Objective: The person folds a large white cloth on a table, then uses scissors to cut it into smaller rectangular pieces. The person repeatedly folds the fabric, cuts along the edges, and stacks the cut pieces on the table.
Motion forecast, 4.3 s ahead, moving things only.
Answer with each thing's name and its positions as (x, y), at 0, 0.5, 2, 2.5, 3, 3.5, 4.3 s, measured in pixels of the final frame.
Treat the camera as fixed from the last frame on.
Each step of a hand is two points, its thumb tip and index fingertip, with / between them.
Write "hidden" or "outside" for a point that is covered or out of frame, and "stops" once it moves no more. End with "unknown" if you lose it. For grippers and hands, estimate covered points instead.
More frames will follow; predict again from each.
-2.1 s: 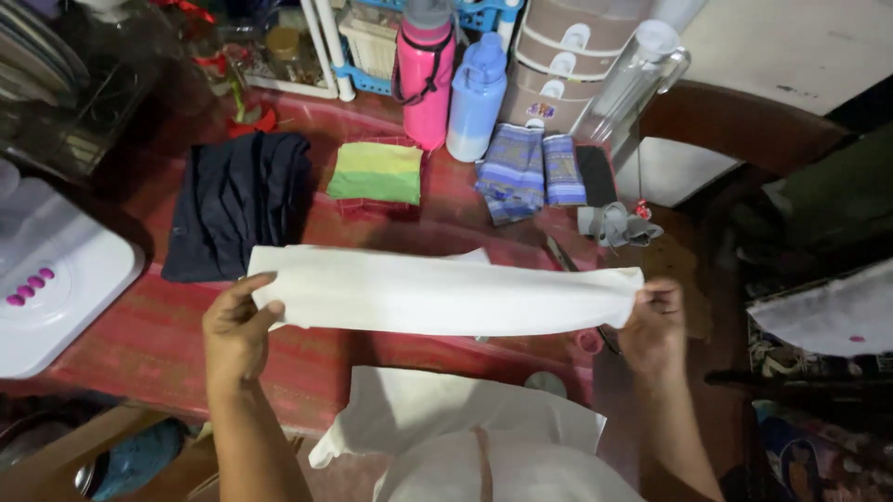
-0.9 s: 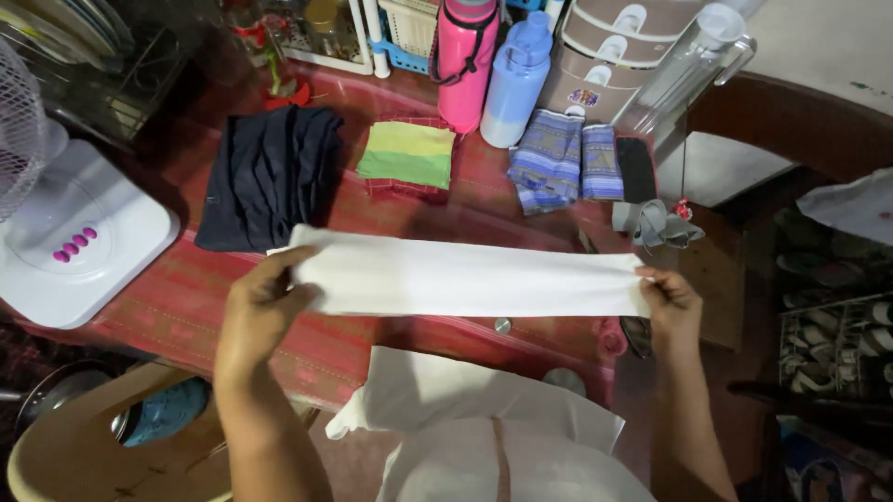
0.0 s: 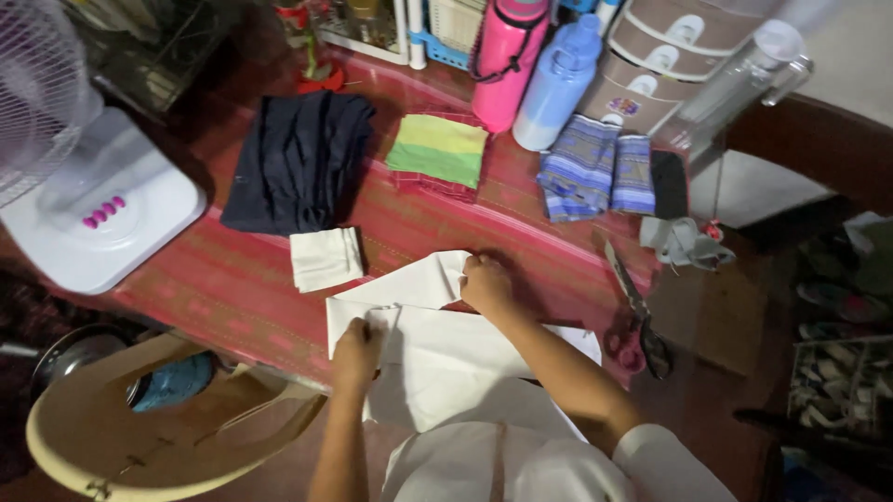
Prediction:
small white cloth piece: (412, 283) (413, 274) (422, 274) (429, 298) (421, 298) (324, 258) (323, 261)
large white cloth: (460, 395) (460, 395) (460, 395) (460, 395) (460, 395) (460, 395) (488, 382)
left hand: (382, 332)/(372, 326) (412, 356)/(409, 349) (430, 263)/(429, 260) (405, 278)/(447, 273) (407, 290)/(420, 280) (310, 257)/(299, 244) (430, 334)/(406, 298)
right hand: (460, 278)/(471, 268) (467, 256)/(463, 246) (435, 277)/(423, 250) (429, 273)/(408, 264) (475, 294)/(471, 271) (539, 329)/(539, 312) (561, 399)/(584, 363)

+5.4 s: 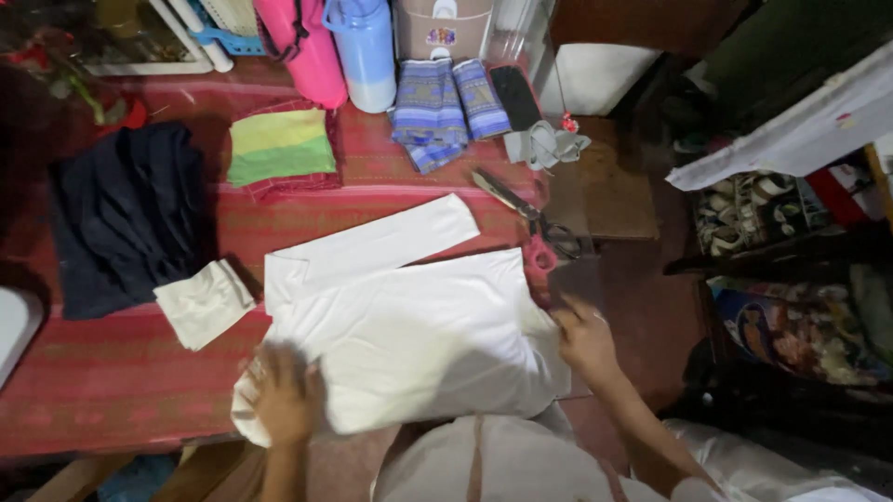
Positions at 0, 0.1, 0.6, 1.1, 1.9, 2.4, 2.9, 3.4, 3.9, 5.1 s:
long white cloth strip: (373, 244) (373, 244) (362, 246) (358, 269) (414, 318) (409, 313) (406, 310) (409, 309) (409, 305) (412, 301)
large white cloth: (412, 342) (407, 341) (412, 373) stops
left hand: (324, 359)/(298, 335) (338, 345)/(313, 323) (303, 274)/(286, 264) (222, 289)/(219, 285) (277, 322)/(270, 320) (283, 324)/(267, 328) (287, 322)/(275, 318) (286, 303)/(279, 311) (288, 301)/(277, 306) (291, 327)/(290, 316)
right hand: (554, 326)/(548, 319) (520, 314)/(514, 298) (459, 212)/(469, 205) (513, 221)/(521, 200) (536, 266)/(538, 255) (526, 269)/(528, 252) (495, 290)/(489, 273) (495, 300)/(498, 265) stops

